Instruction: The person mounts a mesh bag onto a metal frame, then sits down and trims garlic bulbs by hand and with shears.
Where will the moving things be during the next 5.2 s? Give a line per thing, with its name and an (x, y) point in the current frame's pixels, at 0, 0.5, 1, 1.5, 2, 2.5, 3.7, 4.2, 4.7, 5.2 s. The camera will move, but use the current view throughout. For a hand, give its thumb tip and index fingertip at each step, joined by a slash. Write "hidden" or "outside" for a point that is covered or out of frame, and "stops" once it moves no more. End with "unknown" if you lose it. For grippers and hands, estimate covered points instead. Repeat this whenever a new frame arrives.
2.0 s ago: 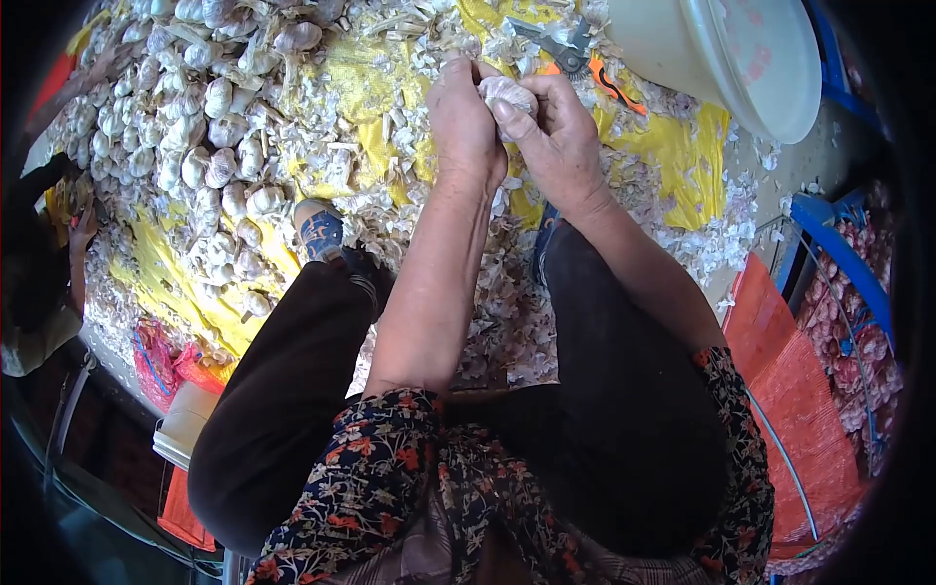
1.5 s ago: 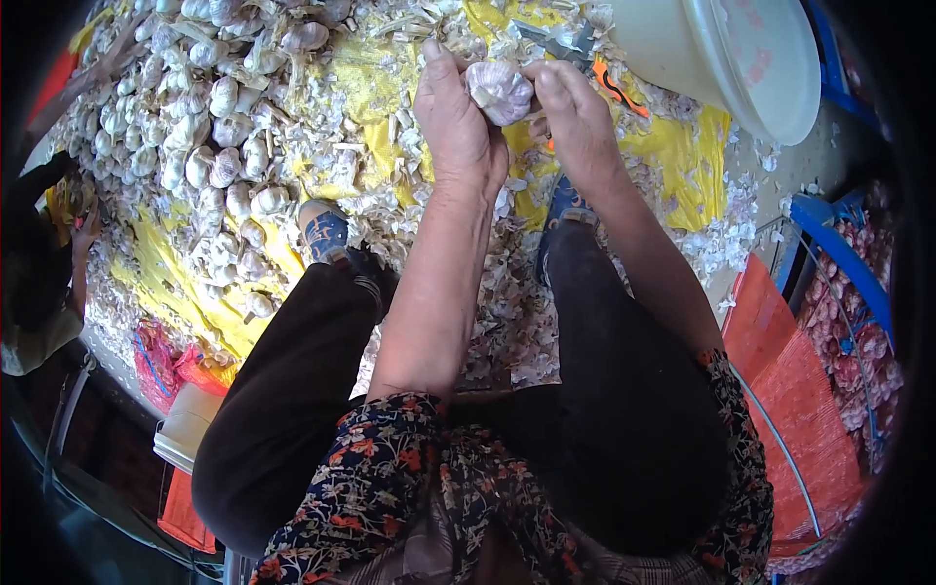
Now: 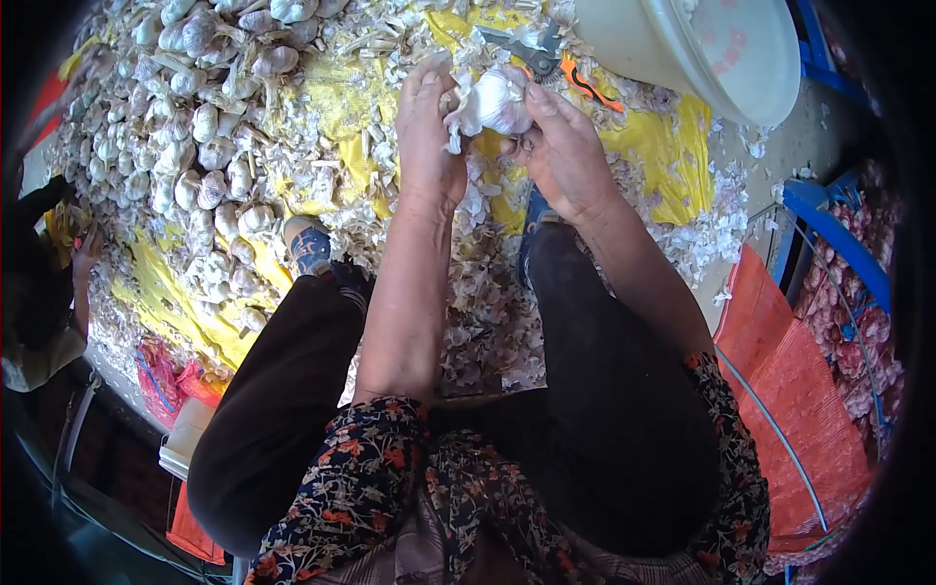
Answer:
garlic bulb: (500, 101) (487, 100) (538, 89) (552, 83) hidden hidden hidden hidden hidden hidden
garlic bulb: hidden hidden hidden hidden (434, 89) (408, 34) (465, 82) (485, 89) (470, 98) (497, 110)
left hand: (427, 68)/(453, 63) (442, 64)/(477, 92) (473, 103)/(451, 75) (503, 69)/(498, 60) (441, 90)/(425, 71) (405, 56)/(374, 23) (420, 57)/(458, 61) (438, 49)/(468, 82) (432, 60)/(459, 62) (466, 60)/(482, 75)
right hand: (532, 88)/(507, 89) (486, 98)/(489, 67) (568, 62)/(510, 64) (528, 74)/(551, 58) outside (402, 37)/(417, 27) (459, 87)/(467, 49) (482, 67)/(481, 57) (510, 97)/(521, 91) (470, 141)/(484, 79)

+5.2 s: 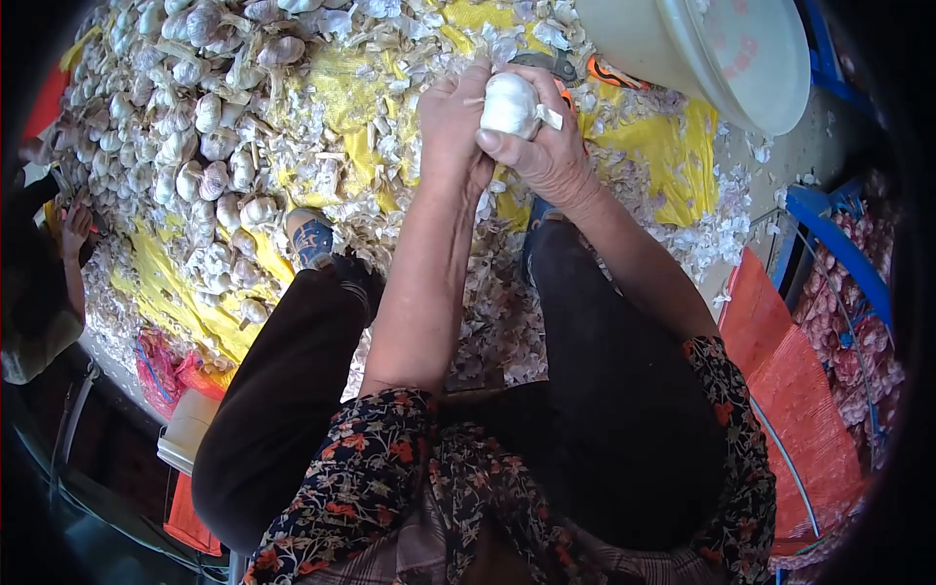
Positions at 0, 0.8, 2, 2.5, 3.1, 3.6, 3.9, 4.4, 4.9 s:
purple-tinged garlic bulb: (282, 50) (282, 50) (369, 78) (405, 83) (420, 72) (432, 88) (470, 82) (494, 119) (419, 112)
orange-handled shears: (565, 69) (565, 69) (597, 106) (494, 116) (525, 77) (552, 63) stops
left hand: (478, 56)/(495, 72) (454, 45)/(464, 68) (348, 71)/(376, 70) (377, 60)/(406, 62) (401, 47)/(426, 43) (398, 49)/(415, 45) (392, 21)/(447, 22) (372, 61)/(449, 60) (322, 79)/(388, 76)
right hand: (482, 139)/(497, 76) (468, 114)/(472, 85) (583, 139)/(596, 125) (485, 147)/(491, 131) (507, 106)/(528, 85) (429, 115)/(444, 72) (468, 127)/(499, 44) (479, 104)/(471, 66) (378, 99)/(418, 72)

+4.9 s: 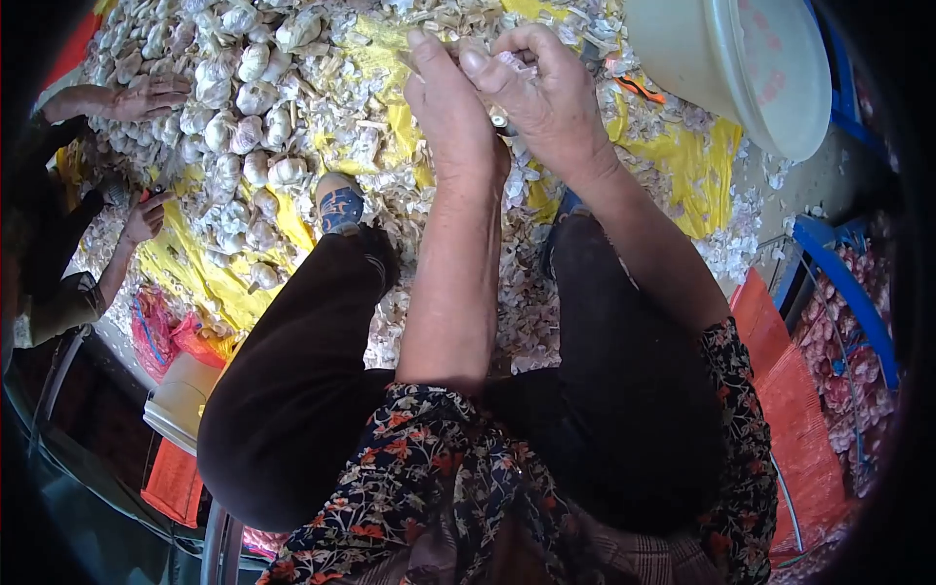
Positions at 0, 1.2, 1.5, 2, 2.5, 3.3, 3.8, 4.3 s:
purple-tinged garlic bulb: (505, 85) (551, 112) (558, 90) (503, 101) (522, 102) hidden hidden hidden
garlic bulb: (288, 173) (288, 173) (288, 173) (288, 173) (288, 173) (324, 110) (440, 51) (431, 51)
orange-handled shears: (603, 70) (603, 70) (603, 70) (603, 70) (603, 70) (603, 70) (590, 98) (554, 96)
left hand: (410, 37)/(471, 49) (526, 53)/(546, 56) (486, 60)/(489, 59) (445, 66)/(497, 57) (455, 60)/(517, 69) (348, 99)/(305, 100) (467, 54)/(443, 33) (465, 57)/(431, 44)
right hand: (472, 65)/(499, 51) (534, 134)/(558, 60) (536, 90)/(561, 53) (526, 50)/(512, 69) (501, 136)/(510, 63) (584, 108)/(610, 51) (587, 123)/(601, 83) (574, 127)/(571, 77)

